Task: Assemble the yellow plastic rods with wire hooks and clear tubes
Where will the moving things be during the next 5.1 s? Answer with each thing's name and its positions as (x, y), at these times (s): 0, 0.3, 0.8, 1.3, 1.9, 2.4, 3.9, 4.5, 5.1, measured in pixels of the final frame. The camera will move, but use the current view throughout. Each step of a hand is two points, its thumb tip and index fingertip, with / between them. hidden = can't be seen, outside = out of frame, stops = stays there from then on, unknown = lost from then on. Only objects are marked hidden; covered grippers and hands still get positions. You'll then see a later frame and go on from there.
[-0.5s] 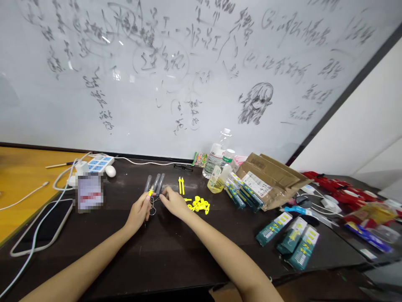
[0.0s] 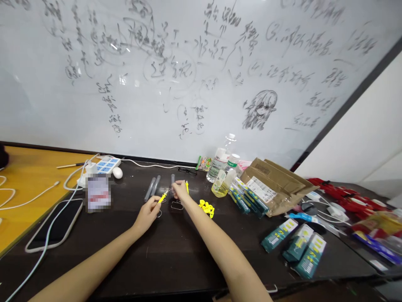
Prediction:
yellow plastic rod: (162, 199) (167, 204) (167, 209) (169, 210) (172, 211) (173, 211) (172, 211) (163, 202) (159, 205)
clear plastic tube: (173, 184) (199, 189) (200, 191) (196, 195) (185, 203) (189, 200) (197, 195) (176, 196) (173, 193)
left hand: (161, 204)/(162, 203) (165, 208)/(168, 204) (168, 212)/(171, 208) (169, 213)/(170, 210) (163, 211)/(167, 197) (168, 211)/(169, 201) (166, 219)/(166, 224) (170, 209)/(170, 209) (168, 207)/(168, 212)
right hand: (172, 185)/(176, 182) (193, 193)/(194, 189) (189, 198)/(191, 192) (184, 202)/(184, 197) (174, 211)/(171, 208) (178, 205)/(174, 205) (190, 196)/(187, 199) (185, 204)/(186, 198) (171, 215)/(171, 217)

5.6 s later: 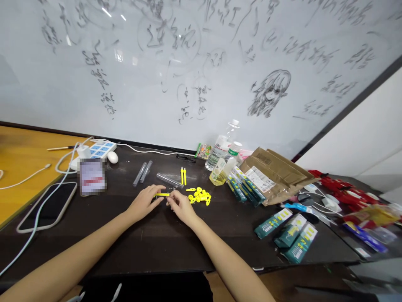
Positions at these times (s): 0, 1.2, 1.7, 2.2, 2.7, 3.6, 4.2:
yellow plastic rod: (162, 195) (164, 205) (168, 218) (153, 201) (162, 198) (160, 200) (162, 196)
left hand: (163, 199)/(167, 192) (170, 215)/(164, 208) (174, 219)/(166, 221) (159, 188)/(162, 192) (164, 193)/(171, 192) (162, 200)/(165, 197) (162, 195)/(162, 196)
right hand: (168, 200)/(168, 202) (166, 198)/(170, 203) (169, 194)/(173, 200) (161, 205)/(162, 201) (163, 199)/(164, 200) (170, 200)/(169, 197) (172, 196)/(179, 193)

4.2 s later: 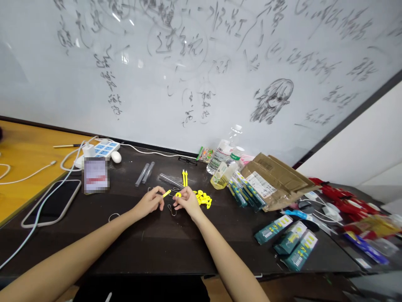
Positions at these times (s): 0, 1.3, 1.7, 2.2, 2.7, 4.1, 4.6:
yellow plastic rod: (165, 195) (162, 201) (164, 200) (167, 203) (167, 198) (167, 207) (167, 204)
left hand: (165, 195)/(165, 195) (167, 205)/(169, 197) (166, 202)/(166, 203) (168, 205)/(165, 208) (167, 201)/(166, 204) (169, 211)/(170, 209) (168, 210)/(167, 211)
right hand: (175, 196)/(182, 194) (175, 202)/(172, 197) (175, 198)/(174, 196) (171, 200)/(174, 204) (178, 194)/(177, 201) (181, 210)/(174, 208) (177, 213)/(173, 211)

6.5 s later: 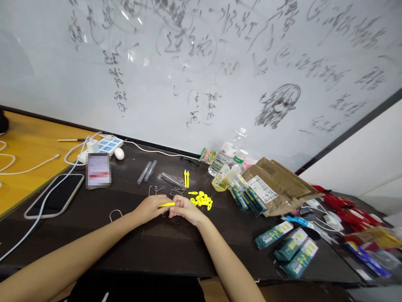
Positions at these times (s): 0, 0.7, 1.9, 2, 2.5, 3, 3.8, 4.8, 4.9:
left hand: (169, 208)/(172, 210) (168, 200)/(172, 198) (169, 202)/(165, 210) (169, 201)/(167, 210) (168, 202)/(167, 210) (167, 206)/(167, 214) (166, 207)/(162, 215) (169, 198)/(168, 205) (168, 198)/(167, 204)
right hand: (171, 210)/(174, 206) (175, 200)/(178, 203) (170, 207)/(170, 209) (171, 205)/(172, 209) (173, 203)/(174, 208) (171, 204)/(174, 209) (169, 205)/(173, 209) (171, 203)/(170, 195) (170, 203)/(169, 197)

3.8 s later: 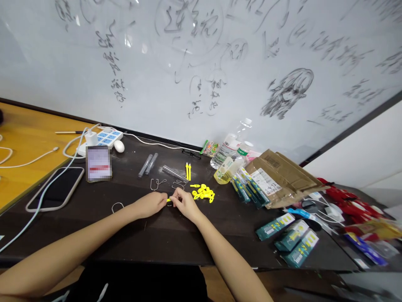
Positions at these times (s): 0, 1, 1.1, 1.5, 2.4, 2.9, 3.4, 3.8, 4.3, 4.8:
yellow plastic rod: (168, 200) (170, 194) (170, 194) (171, 184) (158, 172) (176, 219) (174, 202) (165, 180) (164, 182) (162, 178)
clear plastic tube: (174, 173) (174, 173) (174, 173) (174, 173) (174, 173) (174, 173) (174, 173) (174, 173) (173, 172) (177, 163)
bent wire hook: (117, 207) (117, 207) (117, 207) (117, 207) (117, 207) (118, 211) (145, 193) hidden hidden hidden
left hand: (168, 199)/(164, 207) (171, 191)/(170, 197) (170, 191)/(169, 196) (158, 175)/(158, 168) (158, 175)/(163, 175) (170, 188)/(176, 186) (168, 207)/(176, 203) (165, 184)/(165, 192) (164, 183)/(166, 187) (162, 180)/(165, 182)
right hand: (171, 197)/(175, 202) (173, 195)/(172, 187) (172, 196)/(171, 189) (179, 187)/(179, 188) (173, 194)/(172, 197) unknown

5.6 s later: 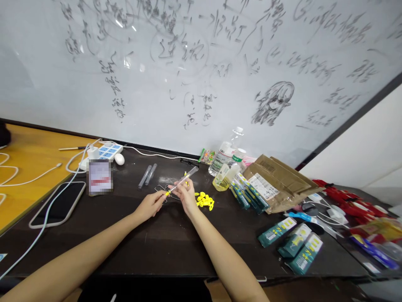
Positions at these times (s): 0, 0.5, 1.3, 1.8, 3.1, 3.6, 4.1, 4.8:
yellow plastic rod: (167, 194) (164, 195) (161, 198) (166, 195) (162, 195) (150, 192) (153, 195) (160, 200)
clear plastic tube: (184, 179) (181, 183) (170, 192) (174, 190) (184, 175) (176, 183) (179, 182) (179, 182)
left hand: (166, 197)/(169, 197) (160, 190)/(162, 196) (153, 183)/(162, 186) (165, 193)/(166, 191) (162, 189)/(164, 195) (153, 185)/(154, 188) (158, 188)/(159, 186) (167, 199)/(171, 198)
right hand: (178, 185)/(183, 181) (170, 191)/(173, 187) (161, 200)/(160, 194) (160, 202)/(162, 192) (183, 184)/(184, 183) (181, 191)/(181, 187) (171, 195)/(171, 193) (197, 188)/(197, 189)

